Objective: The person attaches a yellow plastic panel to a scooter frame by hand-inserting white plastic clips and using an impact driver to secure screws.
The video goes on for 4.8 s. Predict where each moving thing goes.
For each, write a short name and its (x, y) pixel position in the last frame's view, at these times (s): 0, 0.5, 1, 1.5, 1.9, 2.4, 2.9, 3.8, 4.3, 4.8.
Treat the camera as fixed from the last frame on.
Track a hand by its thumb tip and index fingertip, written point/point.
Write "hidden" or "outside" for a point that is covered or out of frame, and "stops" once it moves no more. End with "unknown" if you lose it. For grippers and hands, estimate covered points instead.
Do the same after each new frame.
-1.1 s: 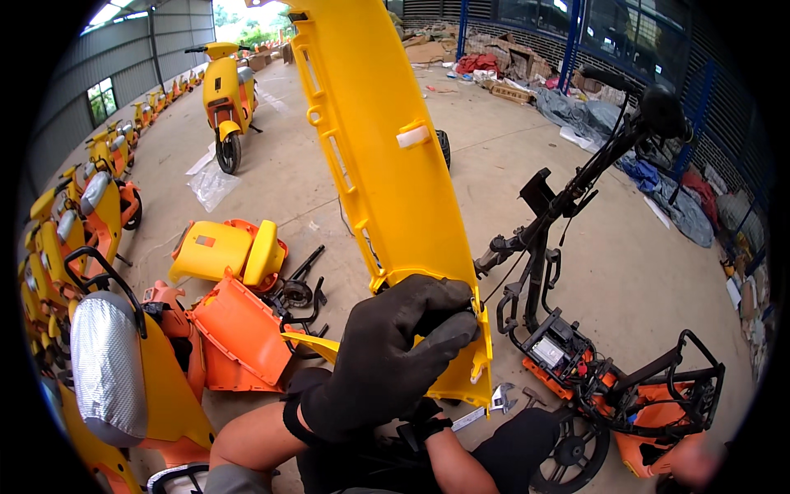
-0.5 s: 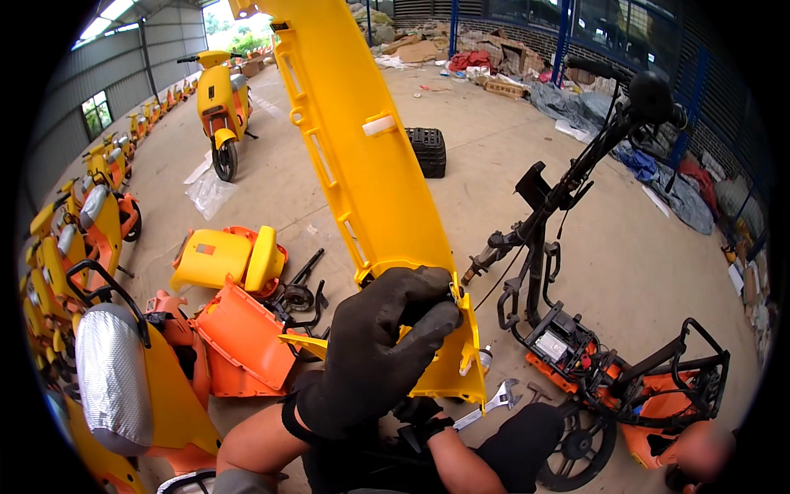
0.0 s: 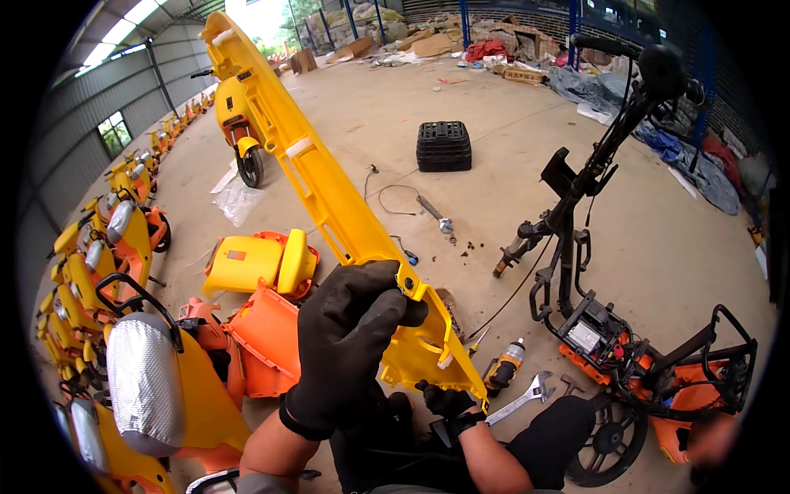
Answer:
long curved yellow plastic scooter panel: (377, 247) (355, 260) (339, 268) (337, 274) (299, 305) (264, 332) (262, 329) (262, 325) (261, 322) (272, 319)
left hand: (392, 298)/(397, 275) (354, 295)/(361, 275) (322, 291)/(335, 276) (311, 293)/(328, 288) (255, 314)/(268, 306) (225, 339)/(232, 329) (224, 335)/(230, 325) (226, 336)/(232, 321) (223, 332)/(235, 316) (233, 320)/(246, 304)
right hand: (427, 390)/(422, 384) (428, 386)/(427, 372) (443, 367)/(430, 361) (448, 359)/(430, 356) (458, 352)/(440, 346) (465, 348)/(452, 339) (474, 349)/(462, 338) (482, 350)/(474, 331) (500, 354)/(492, 330) (532, 350)/(509, 338)

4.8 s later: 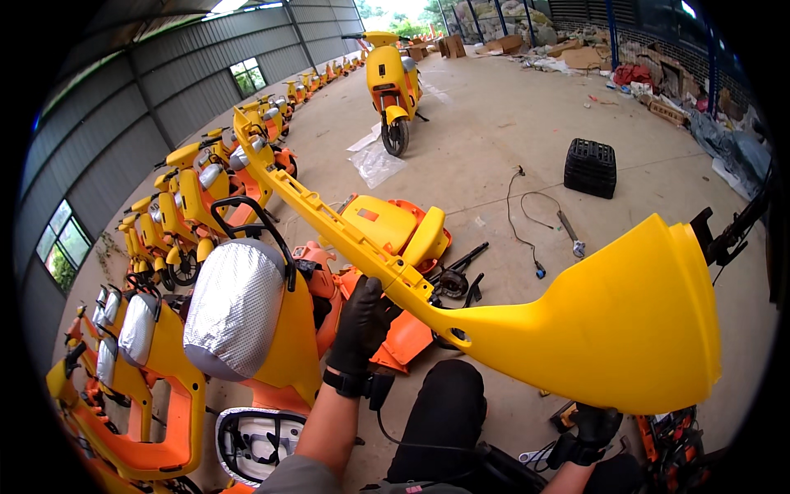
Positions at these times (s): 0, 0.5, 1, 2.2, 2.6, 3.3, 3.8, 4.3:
long curved yellow plastic scooter panel: (407, 289) (405, 287) (402, 291) (424, 296) (429, 292) (465, 295) (488, 303) (489, 300)
left hand: (371, 278)/(388, 267) (382, 278)/(394, 266) (388, 279)/(397, 268) (381, 295)/(397, 264) (384, 304)/(395, 258) (399, 293)/(416, 268) (420, 267)/(440, 262) (469, 260)/(482, 271)
right hand: (621, 400)/(607, 380) (604, 394)/(604, 375) (628, 389)/(620, 371) (629, 401)/(622, 378) (634, 401)/(628, 381) (644, 408)/(639, 387) (637, 406)/(632, 384) (638, 423)/(650, 408)

